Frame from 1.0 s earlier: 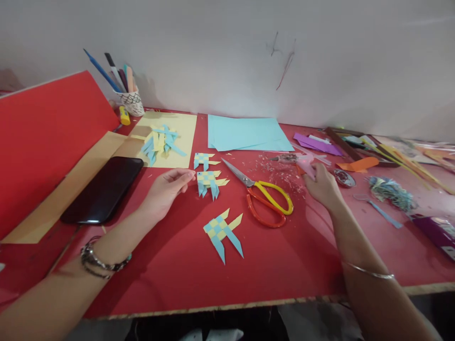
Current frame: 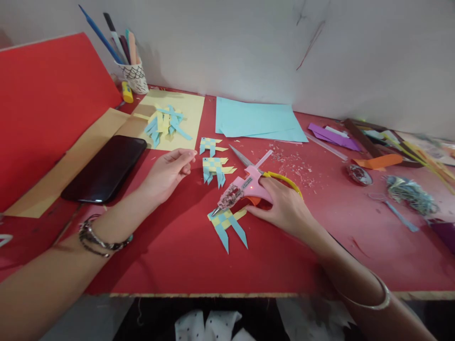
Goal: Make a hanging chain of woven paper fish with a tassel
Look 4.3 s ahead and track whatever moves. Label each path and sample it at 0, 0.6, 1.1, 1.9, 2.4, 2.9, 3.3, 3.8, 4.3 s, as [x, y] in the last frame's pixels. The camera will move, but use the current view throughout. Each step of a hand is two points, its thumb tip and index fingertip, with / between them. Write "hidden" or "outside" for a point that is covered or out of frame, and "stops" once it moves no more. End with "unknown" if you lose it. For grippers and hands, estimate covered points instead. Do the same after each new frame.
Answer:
pink hot glue gun: [247, 188] [247, 187] [247, 188] [247, 187] [258, 177] [307, 161] [311, 164] stops
left hand: [196, 154]/[192, 159] [196, 154]/[192, 161] [196, 155]/[192, 160] [196, 155]/[192, 161] [196, 157]/[192, 161] [201, 161]/[196, 166] [213, 190]/[210, 194] [214, 210]/[213, 212] [213, 205]/[216, 208]
right hand: [248, 204]/[257, 193] [254, 200]/[257, 194] [256, 199]/[255, 193] [256, 196]/[256, 191] [262, 189]/[270, 188] [306, 168]/[315, 169] [230, 230]/[224, 225] stops

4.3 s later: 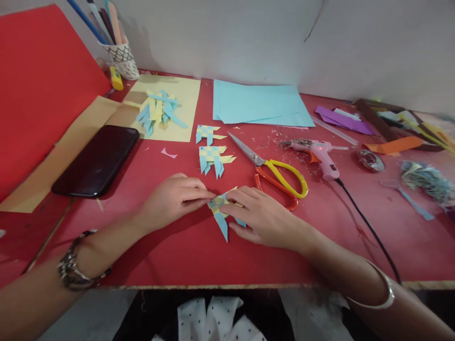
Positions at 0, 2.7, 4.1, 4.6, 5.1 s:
large blue and yellow woven paper fish: [220, 208] [220, 208] [229, 206] [229, 183] [222, 185]
left hand: [209, 197]/[214, 200] [100, 149]/[107, 163] unknown
right hand: [230, 222]/[219, 216] [231, 221]/[218, 210] [227, 211]/[216, 194] [238, 180]/[226, 159] [230, 179]/[225, 169]

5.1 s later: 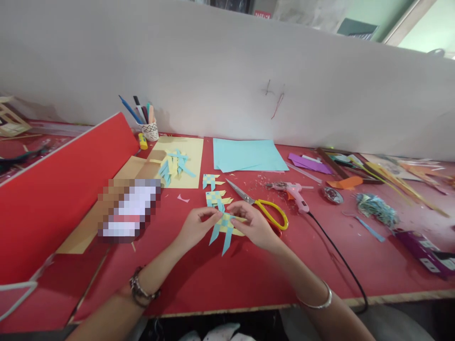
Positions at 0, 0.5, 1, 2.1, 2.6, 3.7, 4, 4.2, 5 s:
pink hot glue gun: [292, 191] [292, 191] [292, 191] [292, 191] [292, 190] [270, 186] [267, 190] [266, 193] [263, 199]
large blue and yellow woven paper fish: [225, 224] [225, 224] [224, 222] [213, 206] [210, 201] [213, 201] [216, 203] [218, 208] [219, 212]
left hand: [222, 212]/[222, 222] [223, 215]/[221, 222] [227, 224]/[228, 222] [220, 209]/[212, 220] [214, 206]/[208, 213] [214, 203]/[211, 206] [218, 206]/[213, 210] [220, 216]/[216, 219] [219, 220]/[217, 225]
right hand: [231, 219]/[227, 212] [232, 221]/[227, 214] [230, 220]/[230, 224] [279, 186]/[277, 189] [289, 195]/[296, 201] [259, 202]/[277, 202] [254, 206]/[277, 206] [253, 209]/[274, 207] [255, 212]/[267, 206]

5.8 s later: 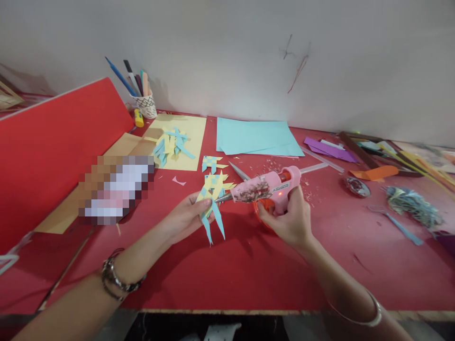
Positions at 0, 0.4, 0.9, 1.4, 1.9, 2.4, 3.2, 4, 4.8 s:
pink hot glue gun: [271, 186] [271, 185] [280, 181] [276, 186] [275, 186] [275, 185] [278, 184] [281, 182] [284, 180]
left hand: [213, 201]/[208, 213] [216, 201]/[216, 206] [217, 202]/[208, 212] [215, 204]/[209, 213] [215, 203]/[209, 211] [215, 204]/[208, 210] [214, 204]/[209, 211] stops
right hand: [260, 201]/[282, 200] [259, 200]/[278, 195] [264, 196]/[281, 188] [268, 199]/[283, 196] [267, 200]/[285, 197] [267, 200]/[283, 195] [269, 198]/[283, 193] [270, 196]/[284, 198] [271, 195]/[284, 193]

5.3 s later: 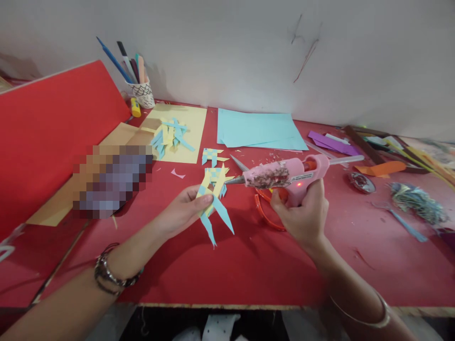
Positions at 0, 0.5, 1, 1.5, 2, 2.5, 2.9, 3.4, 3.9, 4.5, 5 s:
pink hot glue gun: [291, 172] [294, 172] [289, 174] [287, 174] [282, 176] [280, 178] [280, 178] [284, 175] [290, 173] [297, 171] [289, 173]
large blue and yellow woven paper fish: [213, 196] [213, 196] [212, 196] [213, 195] [212, 195] [211, 194] [211, 194] [211, 194] [212, 195] [212, 191] [207, 188]
left hand: [216, 196]/[206, 209] [218, 197]/[206, 210] [218, 197]/[205, 209] [217, 197]/[206, 207] [217, 196]/[207, 206] [217, 195]/[206, 206] [218, 195]/[203, 208] [218, 196]/[205, 206] [219, 197]/[207, 207] [218, 192]/[209, 200] [215, 190]/[211, 194]
right hand: [275, 188]/[291, 188] [277, 187]/[294, 187] [274, 189]/[290, 187] [273, 190]/[287, 188] [270, 191]/[285, 191] [269, 193]/[282, 184] [271, 194]/[281, 184] [271, 191]/[285, 189] [273, 188]/[290, 187] [276, 186]/[295, 184] [276, 190]/[292, 180]

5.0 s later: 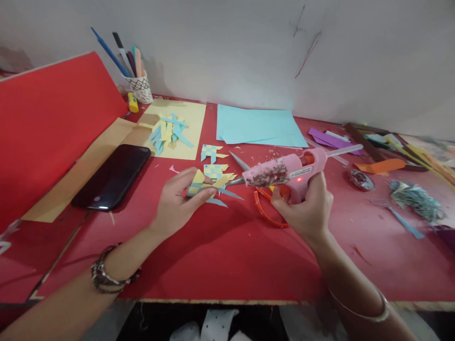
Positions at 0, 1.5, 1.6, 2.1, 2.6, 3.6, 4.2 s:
left hand: [214, 187]/[211, 190] [214, 188]/[211, 193] [214, 188]/[211, 192] [213, 188]/[211, 192] [211, 184]/[207, 189] [208, 182]/[205, 188] [206, 180]/[204, 186]
right hand: [276, 187]/[293, 177] [276, 188]/[290, 181] [276, 188]/[290, 183] [277, 188]/[290, 181] [278, 188]/[298, 187] [281, 186]/[300, 186] [282, 185]/[299, 184]

